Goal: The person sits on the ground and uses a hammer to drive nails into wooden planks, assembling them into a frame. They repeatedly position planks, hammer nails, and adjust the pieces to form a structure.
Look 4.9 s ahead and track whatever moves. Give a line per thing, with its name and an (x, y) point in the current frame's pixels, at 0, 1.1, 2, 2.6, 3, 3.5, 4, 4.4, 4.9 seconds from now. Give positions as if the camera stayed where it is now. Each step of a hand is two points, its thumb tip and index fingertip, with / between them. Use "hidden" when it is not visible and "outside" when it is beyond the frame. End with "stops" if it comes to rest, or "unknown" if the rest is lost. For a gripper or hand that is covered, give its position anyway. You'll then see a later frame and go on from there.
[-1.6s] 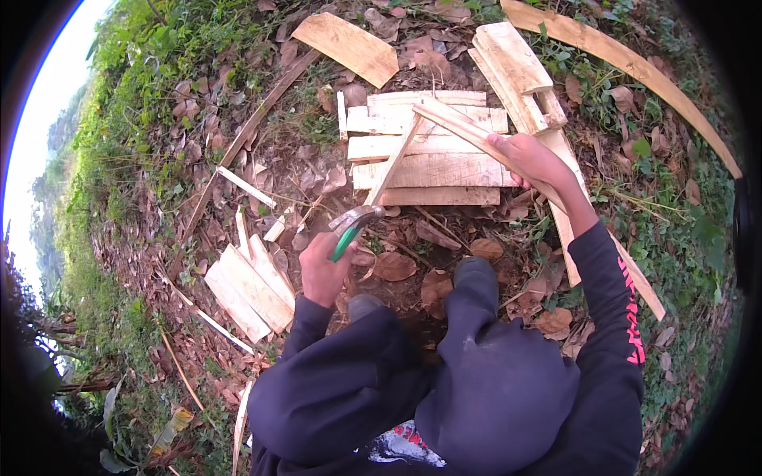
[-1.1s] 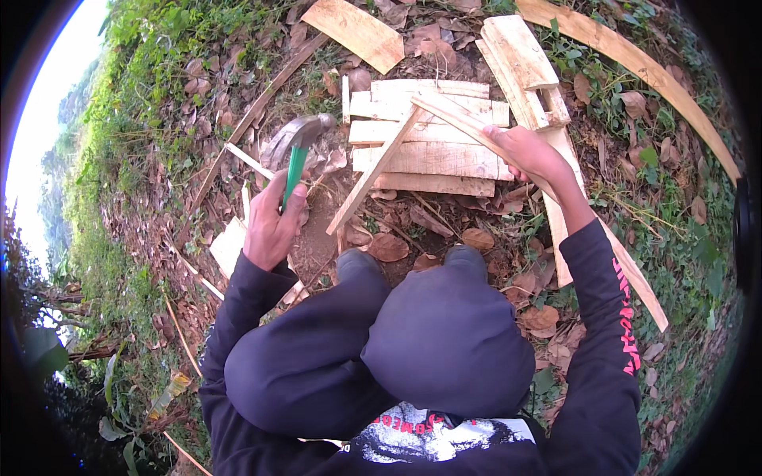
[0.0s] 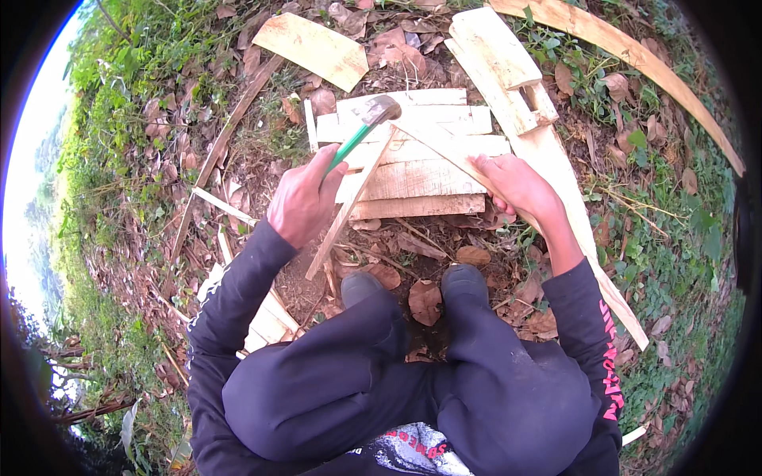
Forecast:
claw hammer with green handle: (349, 145) (337, 137) (358, 151) (277, 124) (315, 193) (325, 209) (332, 158) (241, 141) (325, 158)
L-shaped frame of a wooden strip nailed to a board: (445, 143) (443, 139) (443, 149) (426, 144) (416, 146) (420, 149) stops
left hand: (342, 169)/(339, 150) (329, 160)/(323, 142) (336, 158)/(328, 160) (284, 145)/(298, 159) (356, 224)/(331, 210) (341, 232)/(327, 230) (318, 183)/(313, 180) (281, 180)/(282, 181) (312, 186)/(307, 189)
right hand: (477, 161)/(482, 184) (473, 155)/(488, 189) (462, 153)/(480, 184) (453, 151)/(467, 170) (444, 152)/(462, 178) (447, 157)/(478, 172) (445, 156)/(470, 165) (450, 164)/(452, 156) (441, 161)/(460, 173)

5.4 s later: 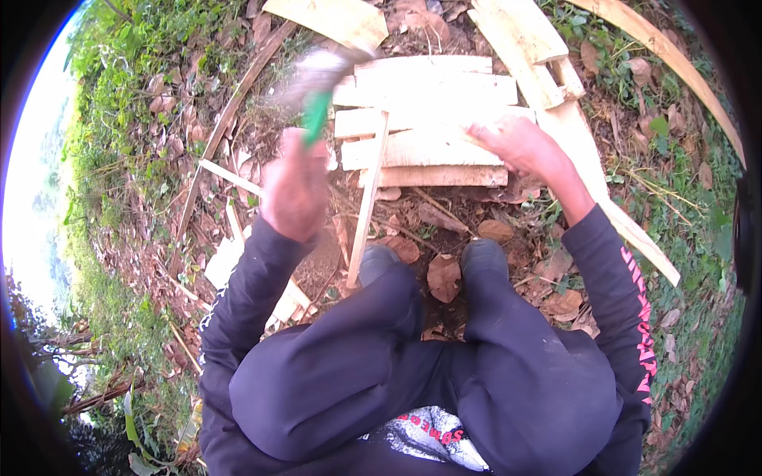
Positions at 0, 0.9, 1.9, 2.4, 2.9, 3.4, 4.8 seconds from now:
claw hammer with green handle: (316, 115) (319, 140) (310, 149) (319, 167) (257, 173) (246, 163) (342, 232)
L-shaped frame of a wooden strip nailed to a board: (441, 120) (428, 122) (419, 147) (411, 131) (413, 134) (417, 136) (373, 149)
left hand: (319, 151)/(314, 155) (321, 154)/(319, 153) (298, 171)/(296, 175) (305, 189)/(300, 195) (297, 181)/(294, 181) (279, 191)/(283, 196) (365, 249)/(335, 232)
right hand: (467, 126)/(481, 128) (456, 125)/(472, 128) (449, 142)/(450, 133) (450, 138)/(447, 126) (460, 137)/(436, 129) (449, 144)/(437, 134) (400, 151)/(444, 175)

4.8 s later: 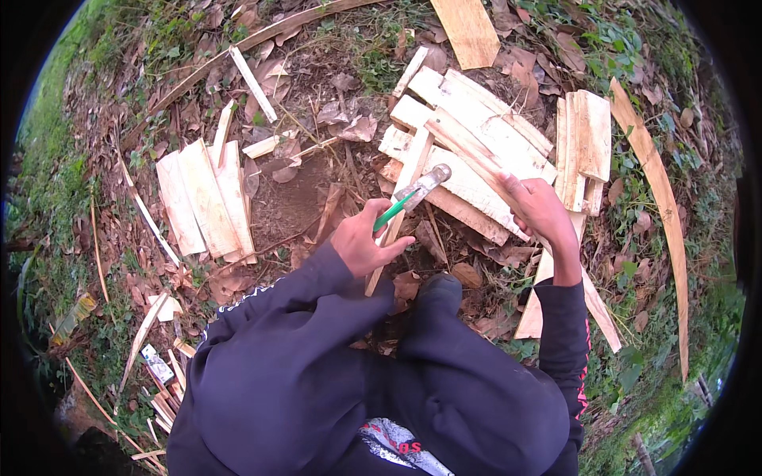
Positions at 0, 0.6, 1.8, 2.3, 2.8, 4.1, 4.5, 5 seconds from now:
claw hammer with green handle: (394, 209) (416, 135) (539, 48) (525, 63) (516, 88) (510, 37) (500, 87) (472, 105)
L-shaped frame of a wooden strip nailed to a board: (474, 155) (531, 147) (544, 150) (539, 150) (534, 153) (527, 152) (524, 154) (512, 153)
left hand: (411, 239)/(386, 206) (413, 178)/(413, 153) (512, 87)/(513, 56) (495, 73)/(496, 45) (498, 89)/(494, 58) (486, 89)/(485, 60) (487, 101)/(481, 69) (460, 106)/(454, 72)
right hand: (502, 174)/(519, 215) (530, 197)/(550, 163) (561, 210)/(574, 179) (558, 208)/(572, 176) (556, 212)/(569, 180) (551, 212)/(563, 184) (551, 213)/(560, 184) (545, 209)/(556, 178)

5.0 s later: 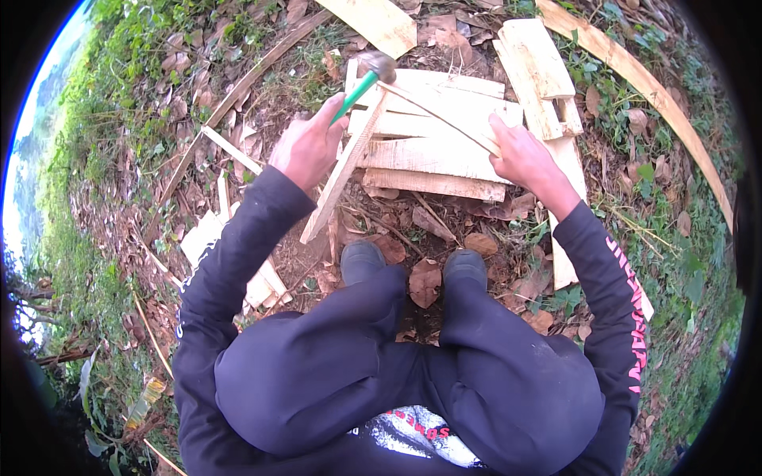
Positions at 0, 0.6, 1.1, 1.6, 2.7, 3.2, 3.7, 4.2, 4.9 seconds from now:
claw hammer with green handle: (355, 95) (316, 91) (293, 132) (282, 140) (176, 273) (207, 217) (219, 183) (240, 161) (244, 221)
L-shaped frame of a wooden strip nailed to a board: (444, 113) (437, 112) (425, 126) (374, 82) (359, 248) (324, 251) (346, 53) (461, 81) hidden
left hand: (340, 102)/(332, 79) (314, 107)/(313, 86) (306, 136)/(307, 124) (318, 162)/(299, 157) (200, 185)/(179, 212) (245, 158)/(221, 165) (261, 176)/(243, 159) (256, 167)/(251, 177) (51, 153)/(109, 17)
right hand: (501, 150)/(498, 115) (488, 156)/(486, 117) (472, 168)/(467, 131) (414, 110)/(428, 86) (495, 190)/(486, 170) (472, 299)/(443, 290) (459, 233)/(484, 134) (500, 139)/(502, 110) unknown

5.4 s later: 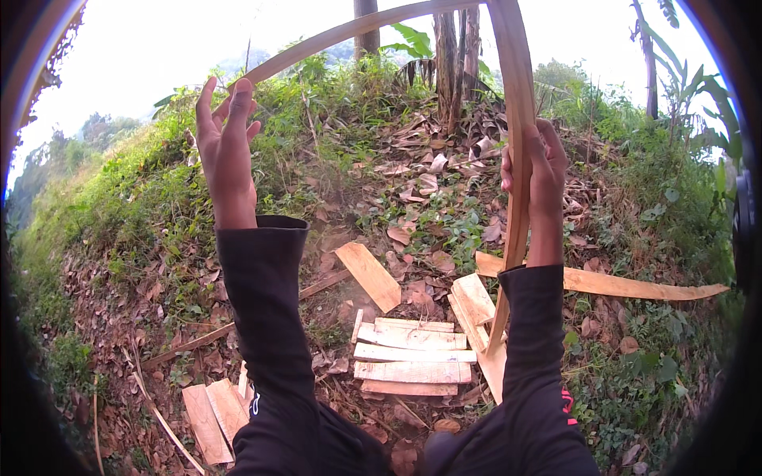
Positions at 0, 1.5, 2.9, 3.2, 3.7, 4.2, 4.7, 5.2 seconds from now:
L-shaped frame of a wooden strip nailed to a board: (516, 77) (488, 119) (440, 184) (437, 176) (417, 174) (418, 171) (428, 162) (439, 157)
left hand: (243, 87)/(221, 89) (267, 131)/(277, 123) (376, 218)/(361, 187) (373, 193)/(358, 173) (361, 192)/(351, 175) (362, 191)/(349, 165) (358, 180)/(356, 133) (357, 182)/(368, 130)
right hand: (532, 132)/(516, 131) (501, 158)/(489, 164) (466, 199)/(466, 207) (463, 196)/(461, 203) (447, 194)/(444, 200) (447, 197)/(447, 203) (458, 206)/(463, 202) (478, 203)/(483, 192)

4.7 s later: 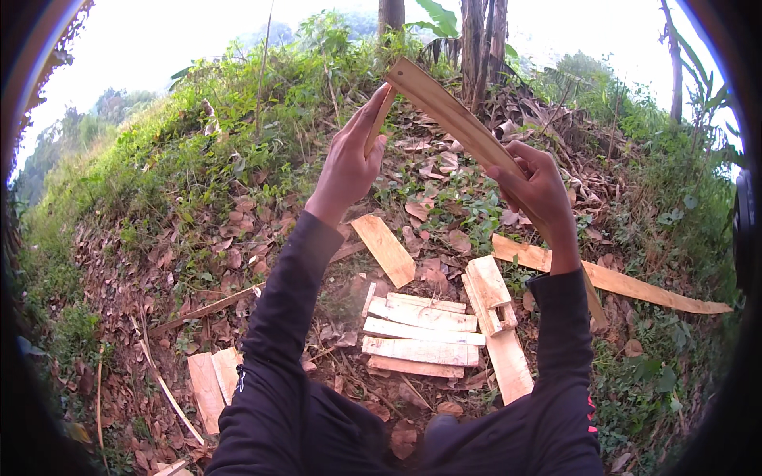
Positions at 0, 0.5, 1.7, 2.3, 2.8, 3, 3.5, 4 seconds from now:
L-shaped frame of a wooden strip nailed to a board: (458, 120) (472, 115) (510, 136) (469, 151) (401, 268) (391, 285) (387, 303) (385, 294)
left hand: (382, 135)/(382, 84) (381, 137)/(396, 80) (377, 123)/(434, 86) (382, 165)/(399, 122) (349, 272)/(359, 251) (344, 287)/(352, 269) (336, 297)/(344, 280) (257, 316)/(254, 320)
right hand: (489, 168)/(493, 166) (510, 167)/(515, 158) (522, 198)/(520, 188) (496, 189)/(502, 192) (410, 281)/(416, 288) (404, 295)/(408, 301) (451, 356)/(456, 356) (452, 346)/(459, 350)

